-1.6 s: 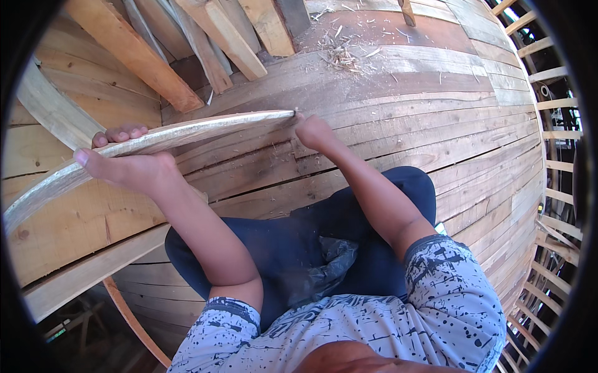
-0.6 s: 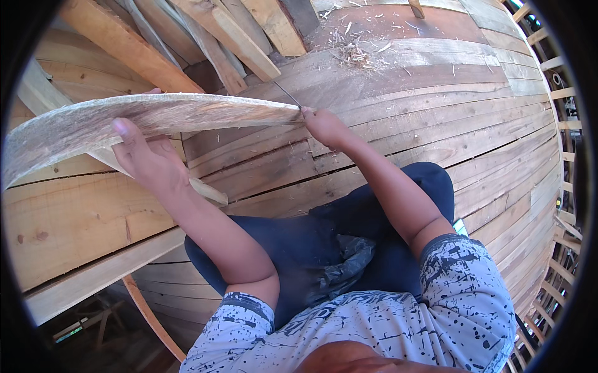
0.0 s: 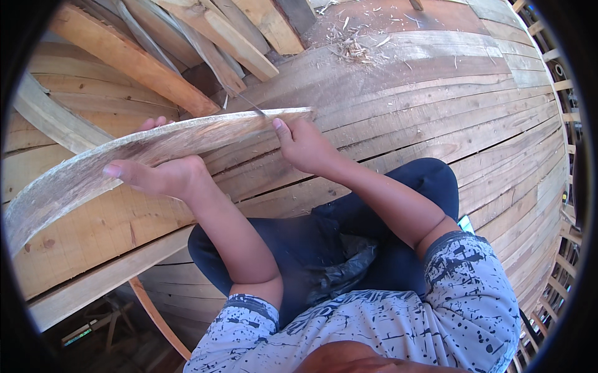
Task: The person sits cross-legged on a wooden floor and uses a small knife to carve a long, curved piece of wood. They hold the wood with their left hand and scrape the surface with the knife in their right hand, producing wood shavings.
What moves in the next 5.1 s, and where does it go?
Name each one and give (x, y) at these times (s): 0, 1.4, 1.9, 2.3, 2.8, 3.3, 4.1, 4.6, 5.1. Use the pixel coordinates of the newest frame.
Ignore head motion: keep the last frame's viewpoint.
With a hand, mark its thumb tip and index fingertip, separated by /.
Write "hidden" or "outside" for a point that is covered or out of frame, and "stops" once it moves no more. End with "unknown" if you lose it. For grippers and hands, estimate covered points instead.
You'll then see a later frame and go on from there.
small thin-bladed knife: (265, 116) (301, 109) (298, 109) (306, 110) (274, 112) (284, 108) (299, 108) (253, 117) (270, 111)
left hand: (108, 165)/(125, 134) (109, 138)/(131, 133) (109, 136)/(132, 133) (108, 134)/(126, 135) (108, 140)/(124, 141) (117, 134)/(127, 131) (110, 130)/(119, 140) (112, 136)/(122, 143) (117, 132)/(120, 139)
right hand: (276, 122)/(288, 143) (307, 114)/(312, 139) (298, 113)/(307, 137) (309, 110)/(314, 132) (281, 115)/(293, 140) (290, 111)/(297, 131) (302, 111)/(312, 134) (265, 115)/(283, 138) (279, 113)/(293, 132)

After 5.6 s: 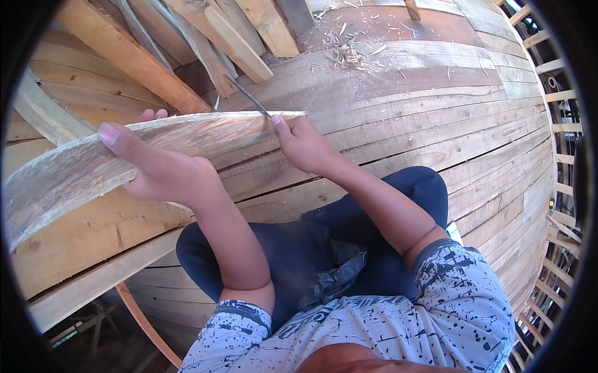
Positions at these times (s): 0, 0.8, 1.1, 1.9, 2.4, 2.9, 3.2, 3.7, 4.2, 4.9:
long curved piece of wood: (163, 136) (159, 138) (162, 139) (169, 144) (177, 141) (173, 154) (177, 153) (176, 159) (169, 155) (173, 150)
small thin-bladed knife: (264, 112) (277, 109) (265, 118) (301, 112) (295, 115) (263, 122) (284, 116) (255, 124) (286, 117) (264, 118)
left hand: (109, 124)/(112, 132) (155, 129)/(140, 112) (151, 128)/(133, 114) (164, 148)/(148, 123) (168, 155)/(157, 129) (159, 168)/(149, 141) (170, 184)/(161, 153) (162, 185)/(153, 155) (151, 175)/(143, 145) (157, 171)/(147, 136)
right hand: (288, 117)/(295, 138) (286, 113)/(295, 139) (276, 123)/(286, 147) (305, 115)/(312, 139) (297, 115)/(307, 137) (284, 123)/(297, 147) (289, 117)/(297, 137) (278, 126)/(291, 148) (293, 120)/(302, 141) (283, 120)/(292, 140)

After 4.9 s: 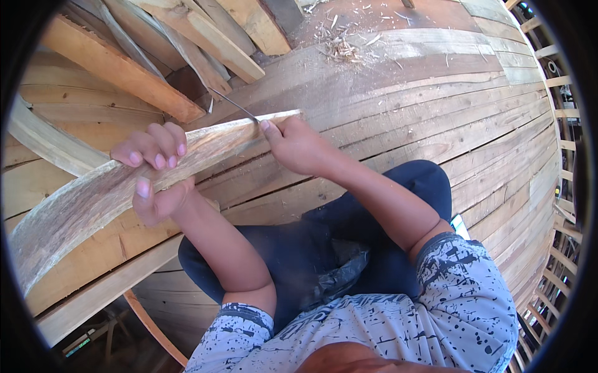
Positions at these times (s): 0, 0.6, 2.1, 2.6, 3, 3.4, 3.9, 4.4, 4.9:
long curved piece of wood: (157, 168) (141, 149) (144, 155) (143, 155) (145, 153) (148, 151) (148, 152) (148, 151) (145, 155)
small thin-bladed knife: (255, 120) (284, 111) (288, 113) (284, 111) (286, 109) (295, 109) (296, 111) (276, 114) (255, 120)
left hand: (144, 189)/(130, 157) (101, 163)/(115, 142) (93, 192)/(122, 149) (92, 181)/(123, 145) (92, 180)/(123, 143) (97, 197)/(124, 144) (96, 193)/(125, 142) (95, 188)/(122, 145) (93, 190)/(123, 147)
right hand: (274, 121)/(286, 140) (288, 115)/(296, 131) (285, 116)/(295, 139) (293, 114)/(300, 138) (292, 112)/(303, 135) (296, 112)/(304, 132) (296, 110)/(305, 131) (278, 114)/(289, 136) (266, 119)/(279, 142)

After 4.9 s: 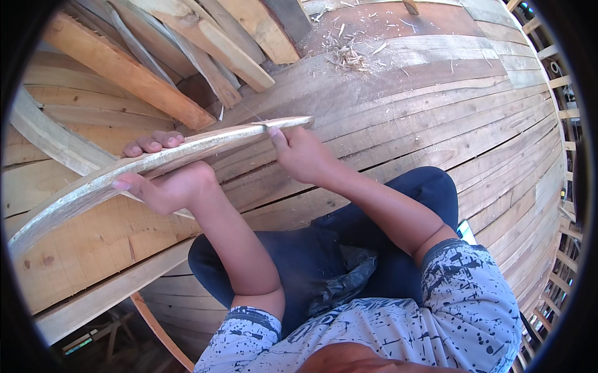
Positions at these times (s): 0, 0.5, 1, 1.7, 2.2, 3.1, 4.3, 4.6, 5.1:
long curved piece of wood: (161, 159) (160, 159) (158, 154) (163, 163) (163, 177) (152, 136) (127, 277) (172, 329) (147, 279)
small thin-bladed knife: (267, 127) (260, 125) (289, 121) (277, 127) (268, 130) (270, 118) (303, 121) (269, 160) (305, 132)
left hand: (108, 191)/(138, 149) (107, 182)/(139, 151) (105, 176)/(139, 145) (126, 219)/(143, 155) (138, 238)/(151, 175) (117, 154)/(134, 123) (92, 340)/(96, 246) outside/(142, 307) (115, 353)/(124, 296)
right hand: (279, 126)/(290, 148) (281, 126)/(295, 150) (298, 123)/(304, 142) (285, 130)/(298, 156) (281, 133)/(295, 157) (278, 123)/(292, 147) (312, 122)/(303, 140) (297, 160)/(296, 161) (314, 139)/(309, 152)

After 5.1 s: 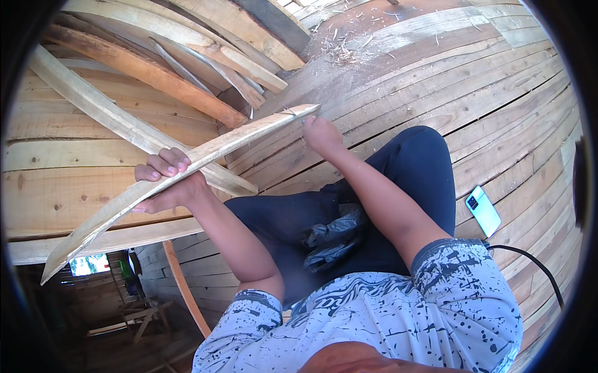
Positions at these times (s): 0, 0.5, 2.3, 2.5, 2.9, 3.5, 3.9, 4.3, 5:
long curved piece of wood: (173, 171) (163, 152) (157, 133) (157, 126) (160, 138) (157, 147) (157, 152) (155, 146) (156, 140)
small thin-bladed knife: (297, 116) (294, 112) (260, 113) (309, 107) (293, 110) (266, 118) (265, 120) (275, 115) (289, 111)
left hand: (133, 219)/(157, 176) (119, 194)/(144, 155) (109, 153)/(144, 128) (106, 147)/(140, 124) (110, 163)/(141, 136) (113, 183)/(140, 146) (114, 186)/(141, 151) (112, 177)/(140, 141) (110, 171)/(139, 136)
right hand: (303, 118)/(306, 131) (302, 115)/(303, 129) (271, 112)/(279, 129) (305, 110)/(312, 124) (297, 113)/(304, 131) (274, 118)/(287, 134) (272, 121)/(282, 138) (284, 113)/(293, 127) (293, 113)/(299, 128)

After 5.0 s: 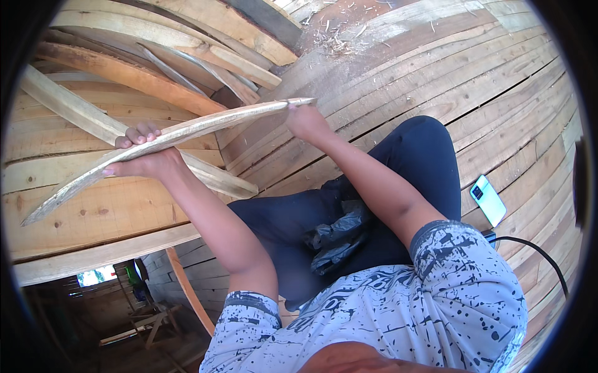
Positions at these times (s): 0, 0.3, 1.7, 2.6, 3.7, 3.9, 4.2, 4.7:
long curved piece of wood: (148, 145) (149, 141) (151, 137) (147, 146) (152, 144) (154, 132) (161, 143) (173, 199)
small thin-bladed knife: (288, 104) (304, 98) (322, 100) (275, 107) (247, 112) (303, 97) (284, 103) (281, 117)
left hand: (103, 183)/(130, 143) (102, 178)/(130, 140) (104, 179)/(134, 139) (101, 176)/(130, 139) (100, 165)/(126, 146) (100, 159)/(127, 139) (107, 175)/(134, 146) (152, 240)/(165, 203)
right hand: (291, 105)/(299, 121) (299, 103)/(305, 119) (307, 107)/(314, 115) (296, 108)/(301, 118) (266, 107)/(278, 119) (301, 102)/(307, 116) (287, 104)/(294, 121) (283, 128)/(299, 143)

